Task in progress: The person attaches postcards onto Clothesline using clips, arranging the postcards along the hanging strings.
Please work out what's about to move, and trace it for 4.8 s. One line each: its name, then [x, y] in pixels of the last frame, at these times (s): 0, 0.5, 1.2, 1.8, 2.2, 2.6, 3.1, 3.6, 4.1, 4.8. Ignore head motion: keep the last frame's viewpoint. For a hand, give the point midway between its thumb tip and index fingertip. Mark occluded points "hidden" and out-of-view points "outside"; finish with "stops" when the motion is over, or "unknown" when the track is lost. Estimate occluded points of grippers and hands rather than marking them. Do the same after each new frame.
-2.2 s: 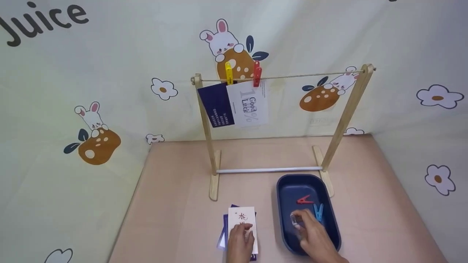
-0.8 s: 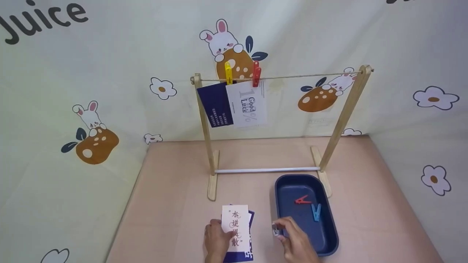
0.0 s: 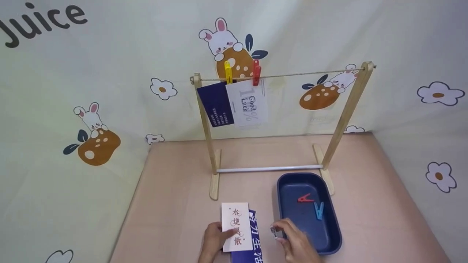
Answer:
pale pink postcard with red characters: [237, 226] [240, 221] [258, 193] [271, 164] [276, 145] [275, 117] [274, 105] [272, 100] [272, 104] [274, 104]
gray clothespin: [276, 232] [280, 225] [286, 193] [293, 149] [291, 124] [292, 86] [293, 66] [286, 70] stops
left hand: [230, 231] [237, 226] [254, 199] [266, 171] [270, 151] [269, 125] [267, 114] [266, 111] [265, 115] [259, 132]
right hand: [269, 233] [275, 225] [284, 193] [294, 147] [291, 122] [294, 82] [295, 58] [285, 64] [283, 65] [293, 111]

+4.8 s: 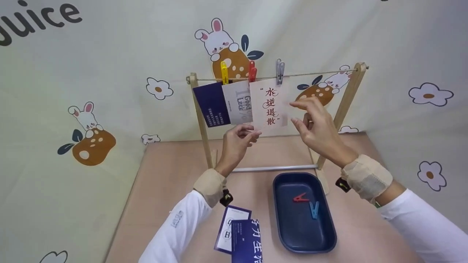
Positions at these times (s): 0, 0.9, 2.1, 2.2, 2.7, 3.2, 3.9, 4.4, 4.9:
light blue clothespin: [314, 210] [314, 210] hidden hidden hidden hidden [305, 213] [303, 216] [299, 215]
left hand: [255, 132] [264, 172] [279, 219] [279, 221] [285, 231] [285, 231] [284, 231] [281, 231] [264, 228]
right hand: [289, 111] [298, 161] [306, 200] [306, 201] [306, 206] [307, 212] [306, 216] [303, 218] [298, 216]

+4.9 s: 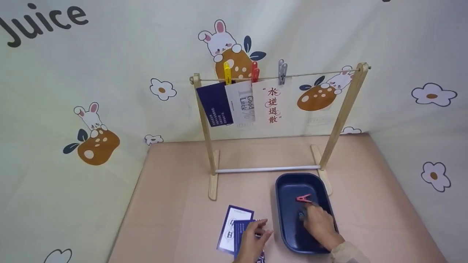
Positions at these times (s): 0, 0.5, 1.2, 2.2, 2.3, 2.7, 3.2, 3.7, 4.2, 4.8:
navy postcard with large white characters: [240, 236] [240, 236] [250, 243] [251, 239] [253, 236] [253, 217] [265, 189] [276, 162] [283, 122] [295, 106]
light blue clothespin: [302, 216] [296, 213] [282, 219] [279, 224] [280, 222] [285, 207] [291, 180] [297, 148] [305, 109] [313, 72]
left hand: [267, 228] [246, 228] [237, 230] [247, 230] [248, 229] [247, 212] [261, 185] [270, 158] [277, 121] [288, 106]
right hand: [301, 217] [291, 213] [275, 221] [273, 225] [274, 224] [280, 209] [287, 181] [296, 147] [303, 106] [312, 66]

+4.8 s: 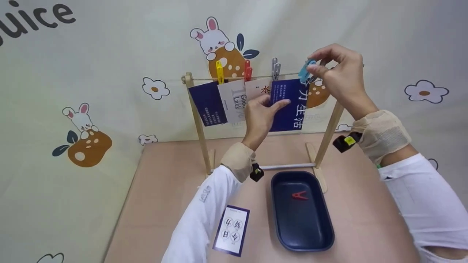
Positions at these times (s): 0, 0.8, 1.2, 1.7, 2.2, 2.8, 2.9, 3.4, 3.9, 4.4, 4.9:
left hand: [282, 104] [281, 98] [275, 102] [269, 106] [269, 127] [270, 157] [270, 162] [283, 193] [283, 215] [282, 223] [280, 223]
right hand: [306, 64] [299, 63] [302, 66] [307, 74] [298, 115] [297, 146] [297, 152] [289, 175] [288, 189] [291, 196] [296, 202]

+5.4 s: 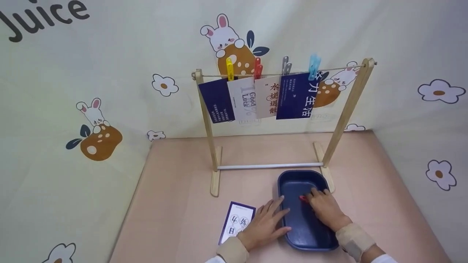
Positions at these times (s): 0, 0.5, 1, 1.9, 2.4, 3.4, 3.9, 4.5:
white postcard with navy border: [237, 223] [237, 223] [237, 223] [237, 223] [237, 223] [238, 229] [239, 233] [256, 216]
red clothespin: [303, 198] [305, 202] [305, 205] [306, 202] [307, 199] [291, 205] [290, 206] [298, 201]
left hand: [287, 220] [288, 220] [287, 219] [286, 218] [269, 213] [231, 227] [232, 230] [246, 216]
right hand: [309, 204] [308, 207] [307, 207] [306, 199] [303, 198] [283, 210] [284, 207] [292, 202]

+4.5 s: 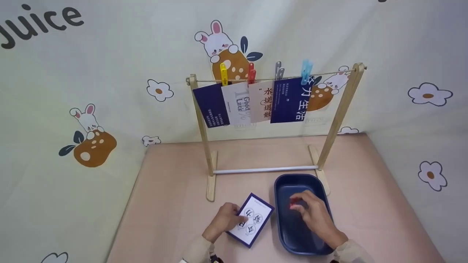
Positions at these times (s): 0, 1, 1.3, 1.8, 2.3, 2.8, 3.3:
white postcard with navy border: [250, 220] [288, 174] [305, 148] [316, 116] [322, 100] stops
red clothespin: [292, 204] [311, 156] [324, 118] [334, 84] [335, 65] [339, 66] [336, 70]
left hand: [242, 220] [279, 177] [294, 151] [304, 120] [308, 105] stops
right hand: [288, 205] [308, 154] [322, 115] [333, 79] [335, 57] [337, 58] [334, 62]

